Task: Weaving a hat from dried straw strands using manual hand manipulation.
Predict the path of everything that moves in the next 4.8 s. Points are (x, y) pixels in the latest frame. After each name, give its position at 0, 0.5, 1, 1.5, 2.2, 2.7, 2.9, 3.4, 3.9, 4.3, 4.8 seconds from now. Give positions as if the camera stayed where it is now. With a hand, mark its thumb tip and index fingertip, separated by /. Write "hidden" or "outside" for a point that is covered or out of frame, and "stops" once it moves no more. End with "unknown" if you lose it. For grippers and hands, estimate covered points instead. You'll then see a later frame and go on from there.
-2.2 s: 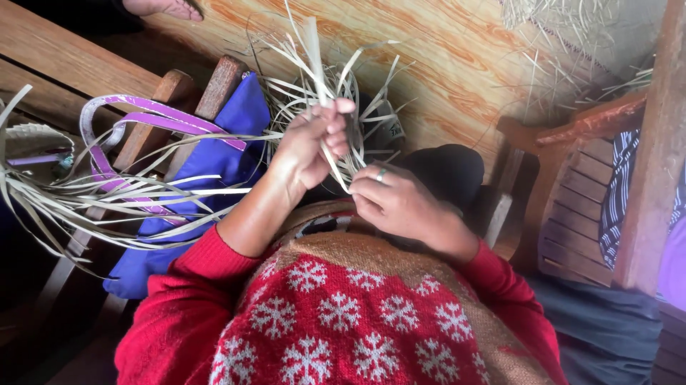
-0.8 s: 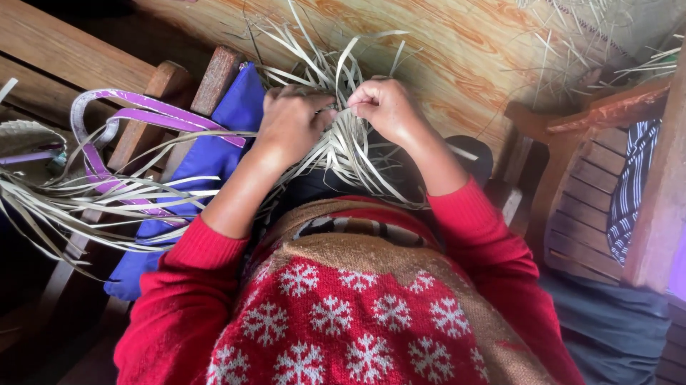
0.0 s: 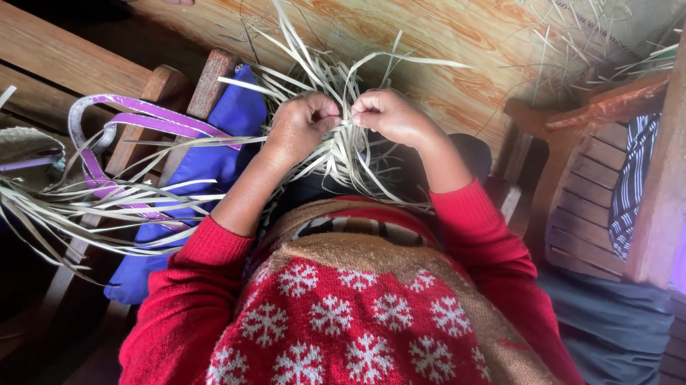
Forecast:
partly woven straw hat: (343, 130) (345, 133) (345, 140) (346, 141) (344, 138) (338, 147) (342, 143) (344, 133) (346, 124) (341, 122) (340, 127)
left hand: (340, 121)/(338, 114) (345, 133)/(346, 125) (341, 127)/(347, 125) (343, 133)/(348, 130) (335, 130)/(335, 136) (331, 135)/(320, 138) (333, 127)/(317, 137) (313, 107)/(316, 104) (352, 182)/(353, 174) (340, 175)/(321, 189) (320, 142)/(302, 116)
right hand: (353, 120)/(355, 124) (350, 125)/(353, 120) (352, 145)/(349, 143) (351, 145)/(357, 135) (358, 130)/(358, 121) (350, 161)/(349, 160) (359, 149)/(370, 167) (344, 175)/(356, 173) (345, 160)/(369, 161) (346, 165)/(357, 166) (354, 162)/(356, 158)

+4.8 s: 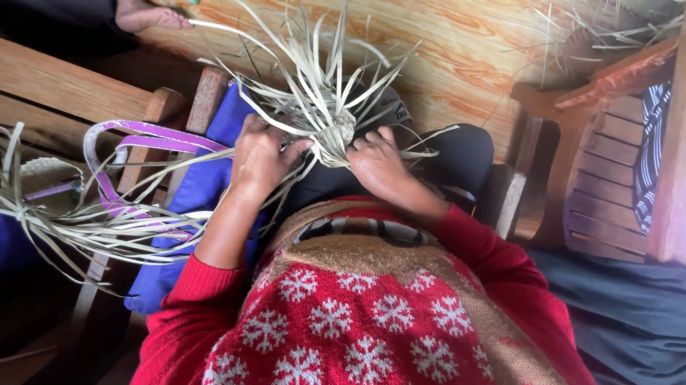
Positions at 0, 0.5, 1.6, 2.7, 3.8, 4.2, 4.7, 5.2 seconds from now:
partly woven straw hat: (332, 128) (338, 130) (344, 132) (346, 135) (351, 139) (353, 141) (339, 140) (341, 139)
left hand: (311, 144)/(291, 121) (338, 129)/(336, 129) (357, 150)/(350, 137) (347, 139)/(337, 127) (365, 151)/(349, 147) (368, 153)/(359, 165) (348, 159)/(345, 148) (340, 195)/(337, 195)
right hand: (352, 161)/(353, 158) (368, 159)/(368, 142) (345, 136)/(348, 137) (346, 136)/(348, 131) (273, 206)/(253, 211) (262, 207)/(244, 212) (343, 135)/(325, 118) (355, 135)/(340, 122)

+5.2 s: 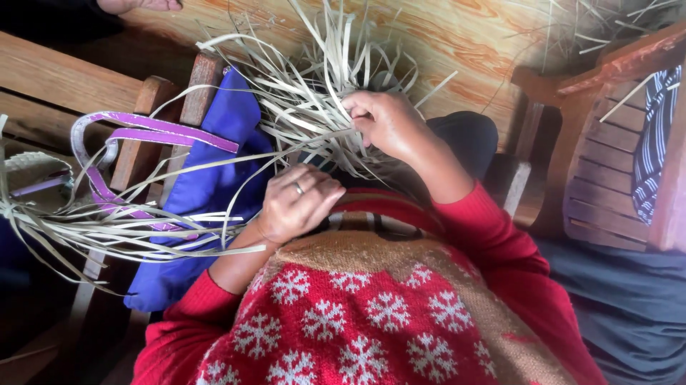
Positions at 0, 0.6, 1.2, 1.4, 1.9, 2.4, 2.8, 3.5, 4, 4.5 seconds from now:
left hand: (344, 188)/(341, 188) (327, 140)/(319, 136) (334, 130)/(336, 146) (333, 128)/(335, 143) (329, 138)/(335, 136) (339, 155)/(337, 141) (346, 144)/(339, 146) (318, 134)/(330, 158) (314, 147)/(313, 142) (329, 143)/(329, 147)
right hand: (357, 124)/(342, 111) (362, 127)/(360, 130) (367, 129)/(350, 124) (364, 129)/(348, 122) (364, 134)/(346, 125) (360, 133)/(342, 124) (361, 135)/(342, 122) (353, 133)/(344, 128) (357, 134)/(363, 140) (356, 137)/(364, 142)

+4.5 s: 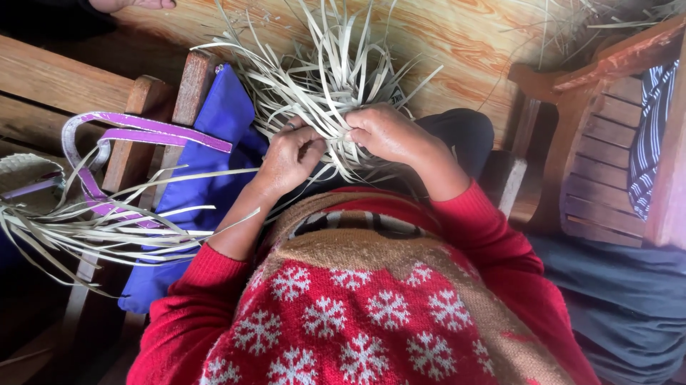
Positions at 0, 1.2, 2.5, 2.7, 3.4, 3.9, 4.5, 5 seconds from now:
partly woven straw hat: (341, 133) (341, 132) (345, 127) (351, 124) (348, 124) (342, 115) (344, 117) (348, 120)
left hand: (324, 142)/(324, 146) (320, 143)/(319, 140) (340, 136)/(343, 136) (341, 130)/(342, 128) (341, 133)/(340, 137) (344, 139)/(345, 144) (344, 132)/(348, 131) (339, 129)/(342, 137)
right hand: (351, 135)/(359, 141) (351, 132)/(362, 136) (358, 120)/(355, 119) (361, 106)/(357, 105) (359, 114)/(357, 112) (342, 135)/(340, 132) (348, 135)/(355, 130) (341, 162)/(344, 157)

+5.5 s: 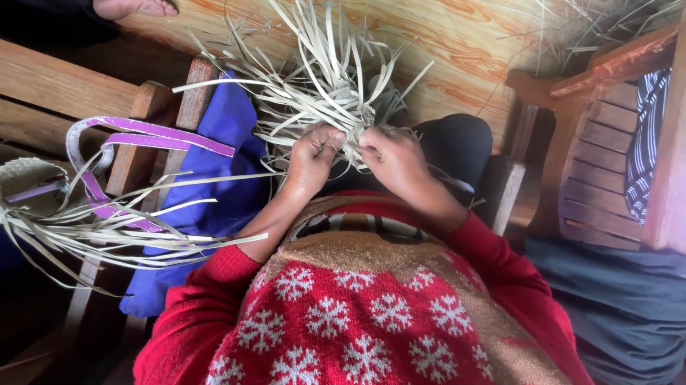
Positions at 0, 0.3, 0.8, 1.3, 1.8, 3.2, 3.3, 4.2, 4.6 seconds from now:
left hand: (341, 134)/(343, 139) (346, 136)/(349, 137) (347, 140)/(345, 142) (352, 144)/(348, 145) (335, 138)/(334, 131) (358, 147)/(355, 146) (357, 146)/(354, 145) (356, 137)/(353, 130) (349, 140)/(347, 128)
right hand: (363, 147)/(364, 147) (354, 154)/(354, 150) (355, 158)/(353, 150) (352, 151)/(348, 147) (363, 146)/(362, 131) (360, 146)/(357, 131) (355, 154)/(357, 142) (355, 158)/(365, 138) (372, 158)/(375, 153)

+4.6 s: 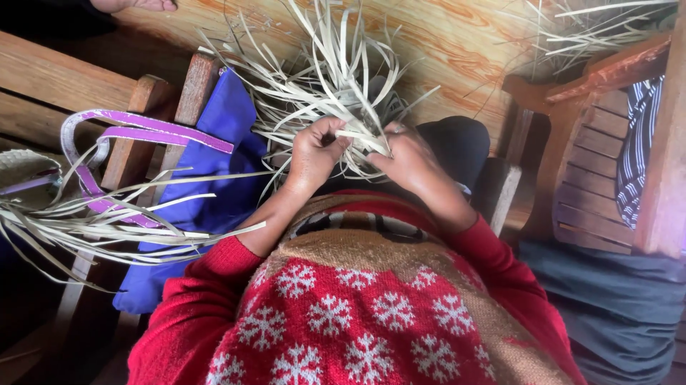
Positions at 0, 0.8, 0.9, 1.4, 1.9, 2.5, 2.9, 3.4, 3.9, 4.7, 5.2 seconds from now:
partly woven straw hat: (357, 134) (356, 125) (356, 133) (359, 132) (357, 135) (357, 129) (358, 136) (355, 130) (347, 136) (336, 125) (336, 127)
left hand: (349, 139)/(348, 127) (359, 139)/(359, 134) (356, 137)/(352, 130) (356, 136)/(354, 136) (358, 143)/(358, 129) (362, 141)/(359, 135) (365, 138)/(361, 137) (356, 133)/(357, 130) (355, 131)/(353, 134) (331, 113)/(332, 131) (319, 112)/(323, 140)
right hand: (372, 157)/(375, 153) (357, 150)/(365, 136) (368, 149)/(383, 147) (374, 143)/(385, 133) (367, 162)/(371, 151) (362, 146)/(373, 133) (363, 173)/(369, 153) (486, 87)/(506, 48) (337, 173)/(355, 166) (377, 150)/(383, 145) (334, 168)/(341, 164)

